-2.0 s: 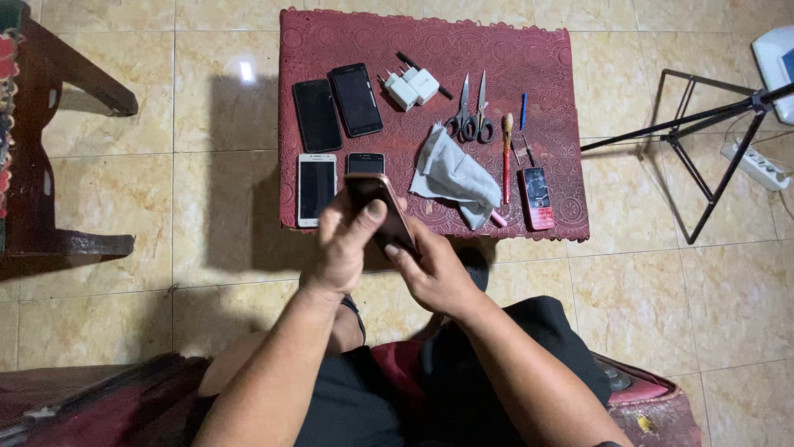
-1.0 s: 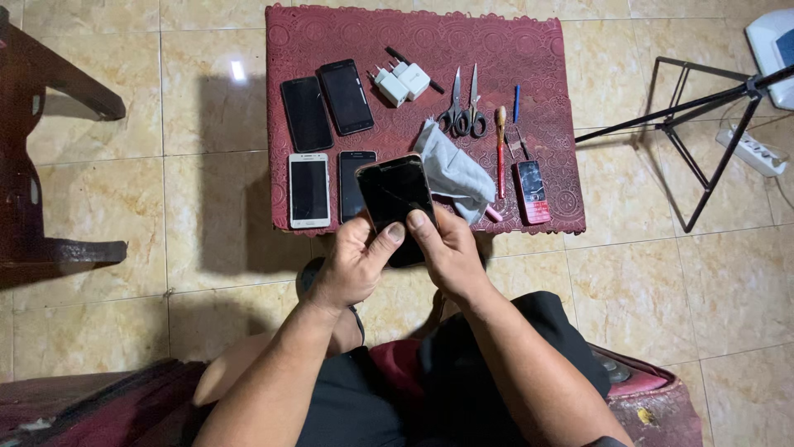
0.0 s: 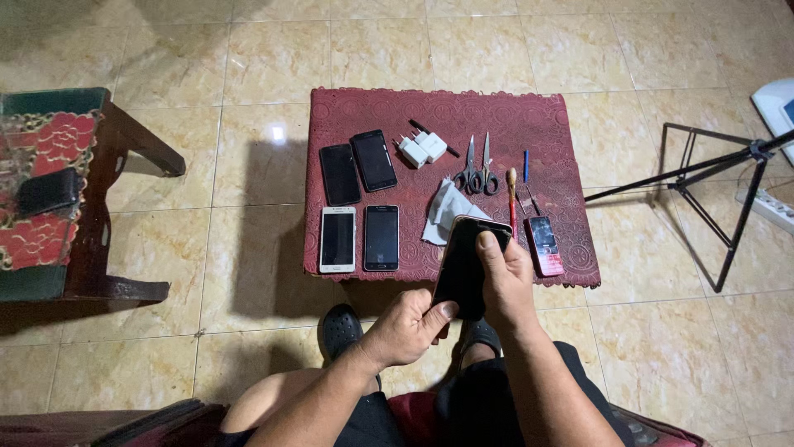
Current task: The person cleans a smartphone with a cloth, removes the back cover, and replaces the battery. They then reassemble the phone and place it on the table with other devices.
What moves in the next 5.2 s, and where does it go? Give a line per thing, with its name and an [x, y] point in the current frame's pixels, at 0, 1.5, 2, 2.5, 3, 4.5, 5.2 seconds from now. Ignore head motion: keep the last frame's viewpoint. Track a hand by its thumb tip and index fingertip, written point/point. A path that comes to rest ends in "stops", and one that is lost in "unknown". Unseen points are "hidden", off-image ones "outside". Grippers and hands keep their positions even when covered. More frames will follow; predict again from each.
cracked black smartphone with pink rim: [469, 267] [443, 300] [414, 307] [377, 300] [370, 286] [344, 257] [385, 259]
light gray cloth: [447, 209] [447, 209] [447, 209] [447, 209] [447, 209] [450, 234] [568, 236]
left hand: [455, 306]/[442, 325] [448, 323]/[462, 320] [410, 286]/[420, 272] [372, 273]/[376, 245] [368, 262]/[371, 241] [359, 263]/[365, 257] [392, 269]/[387, 256]
right hand: [486, 236]/[472, 236] [461, 271]/[446, 268] [427, 278]/[412, 268] [394, 306]/[383, 309] [396, 302]/[385, 309] [471, 261]/[488, 225] [598, 233]/[590, 218]

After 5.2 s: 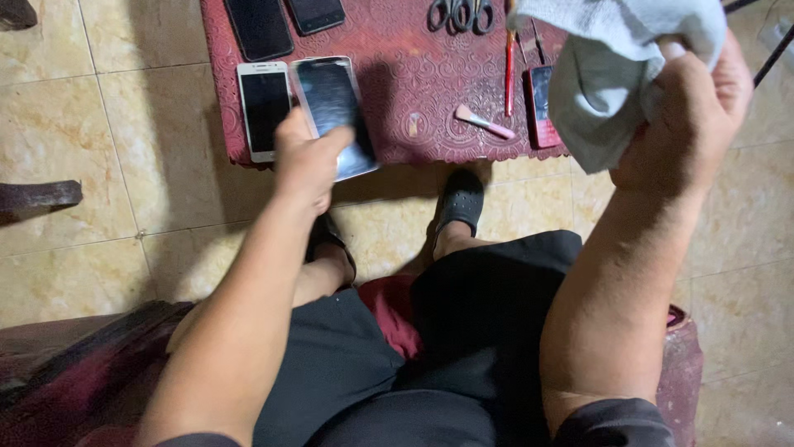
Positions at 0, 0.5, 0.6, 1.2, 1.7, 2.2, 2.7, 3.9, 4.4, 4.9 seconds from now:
cracked black smartphone with pink rim: [336, 118] [399, 108] [400, 107] [407, 105] stops
light gray cloth: [620, 68] [601, 90] [601, 85] [555, 77] [540, 72] [548, 72] [553, 81] [563, 73] [460, 112] [519, 69]
white Samsung phone with dark back: [266, 110] [266, 110] [266, 110] [266, 110] [266, 110] [265, 110] [272, 124] [318, 122] [420, 193] [409, 160]
black smartphone with silver rim: [334, 105] [334, 105] [334, 105] [334, 108] [344, 108] [361, 107] stops
left hand: [349, 132]/[339, 113] [388, 112]/[381, 99] [386, 114]/[379, 111] [362, 138]/[326, 106] [353, 141]/[336, 114] [293, 128]/[241, 94] [295, 145]/[246, 107] [257, 113]/[316, 125] [356, 167]/[413, 186] [328, 158]/[391, 176]
right hand: [667, 60]/[662, 32] [611, 85]/[607, 75] [613, 83]/[605, 79] [580, 84]/[577, 73] [569, 79]/[567, 71] [565, 79]/[563, 74] [558, 89]/[557, 83] [535, 112]/[535, 72] [396, 165]/[396, 100] [473, 127]/[475, 75]

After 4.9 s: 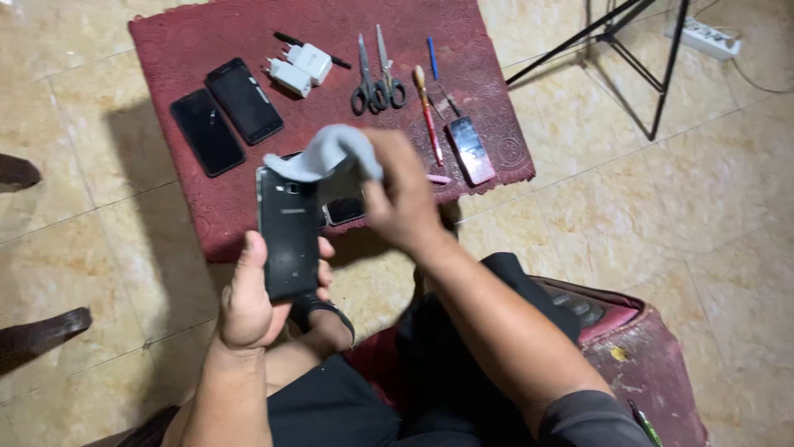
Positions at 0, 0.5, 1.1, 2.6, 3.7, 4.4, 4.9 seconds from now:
light gray cloth: [333, 153] [275, 230] [317, 160] [330, 184] [325, 204] [355, 102] [348, 104]
white Samsung phone with dark back: [289, 231] [224, 216] [316, 229] [298, 241] [180, 234] [196, 242] [201, 235]
small pink brush: [435, 179] [435, 179] [435, 179] [435, 179] [435, 179] [428, 171] [424, 167]
left hand: [245, 237]/[312, 239] [202, 237]/[232, 209] [288, 235]/[335, 233] [305, 244]/[322, 225] [114, 231]/[193, 204] [165, 223]/[220, 215] [140, 225]/[215, 198]
right hand: [373, 182]/[354, 144] [290, 274]/[278, 235] [349, 205]/[334, 161] [374, 187]/[358, 159] [365, 211]/[345, 192] [407, 156]/[417, 135] [427, 169]/[435, 166]

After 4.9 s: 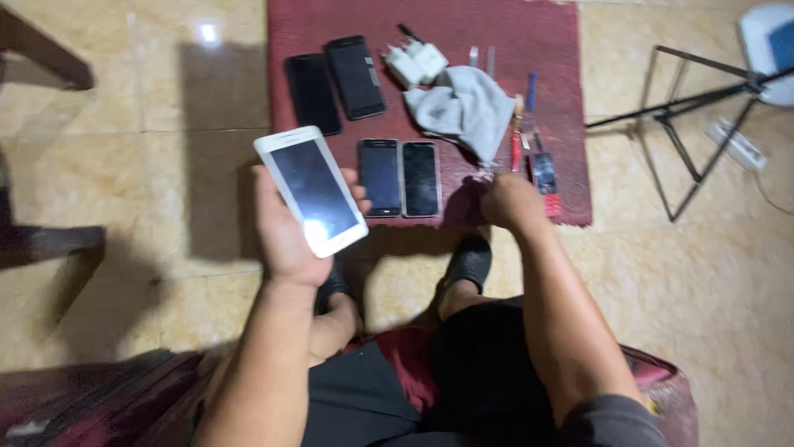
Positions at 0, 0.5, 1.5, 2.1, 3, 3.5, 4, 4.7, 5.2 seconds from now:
white Samsung phone with dark back: [311, 191] [372, 211] [408, 235] [410, 243] [395, 232] [388, 222] [385, 219] [399, 229] [401, 231]
small pink brush: [489, 181] [421, 191] [454, 199] [465, 182] [441, 192] [443, 190] [411, 271] [411, 203] [449, 171]
left hand: [254, 166]/[330, 159] [337, 178]/[392, 187] [385, 203]/[425, 211] [389, 205]/[433, 221] [378, 199]/[418, 203] [372, 204]/[413, 199] [337, 183]/[399, 185] [370, 195]/[414, 190] [368, 195]/[422, 203]
right hand: [490, 184]/[496, 183] [437, 208]/[426, 193] [460, 210]/[462, 198] [484, 205]/[474, 184] [462, 211]/[450, 192] [462, 209]/[451, 189] [440, 258]/[413, 251] [427, 228]/[414, 215] [458, 203]/[449, 186]

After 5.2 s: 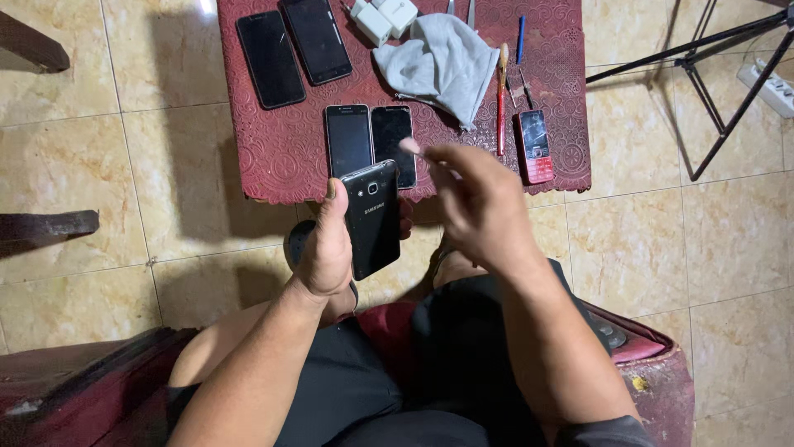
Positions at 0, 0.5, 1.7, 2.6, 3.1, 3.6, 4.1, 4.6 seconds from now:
white Samsung phone with dark back: [371, 219] [371, 219] [348, 208] [331, 197] [328, 192] [321, 191] [328, 186] [362, 207]
small pink brush: [419, 151] [381, 200] [399, 196] [390, 208] [375, 226] [366, 242] [354, 243] [365, 205]
left hand: [331, 181]/[395, 186] [331, 177]/[392, 189] [295, 162]/[366, 166] [271, 155]/[343, 150] [266, 156]/[339, 148] [254, 158]/[326, 145] [264, 160]/[335, 137] [326, 173]/[383, 183]
right hand: [433, 186]/[422, 168] [409, 208]/[393, 194] [410, 212]/[401, 198] [405, 222]/[388, 205] [397, 240]/[371, 227] [387, 252]/[368, 242] [372, 251]/[359, 237] [384, 218]/[374, 202]

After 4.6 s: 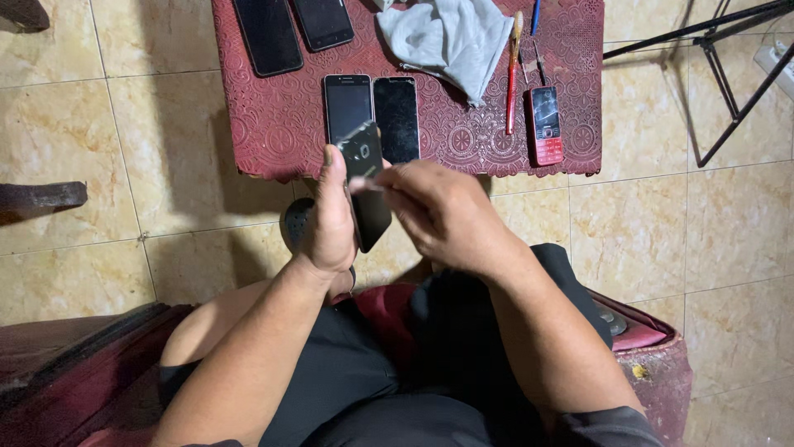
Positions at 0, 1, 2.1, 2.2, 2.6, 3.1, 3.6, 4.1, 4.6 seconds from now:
white Samsung phone with dark back: [363, 186] [376, 198] [264, 160] [265, 159] [281, 165] [326, 175] [338, 158] [364, 172] [392, 191]
small pink brush: [370, 185] [455, 119] [458, 131] [459, 129] [448, 132] [456, 144] stops
left hand: [326, 148]/[387, 161] [338, 152]/[396, 166] [177, 124]/[276, 111] [177, 124]/[275, 110] [198, 127]/[293, 115] [269, 146]/[341, 135] [368, 174]/[370, 163] [387, 194]/[386, 159] [403, 217]/[403, 160]
right hand: [388, 199]/[379, 181] [470, 135]/[463, 117] [459, 129]/[470, 131] [458, 127]/[472, 130] [449, 133]/[460, 129] [365, 226]/[371, 159] [360, 242]/[362, 154] [402, 189]/[392, 150] [409, 197]/[393, 132]

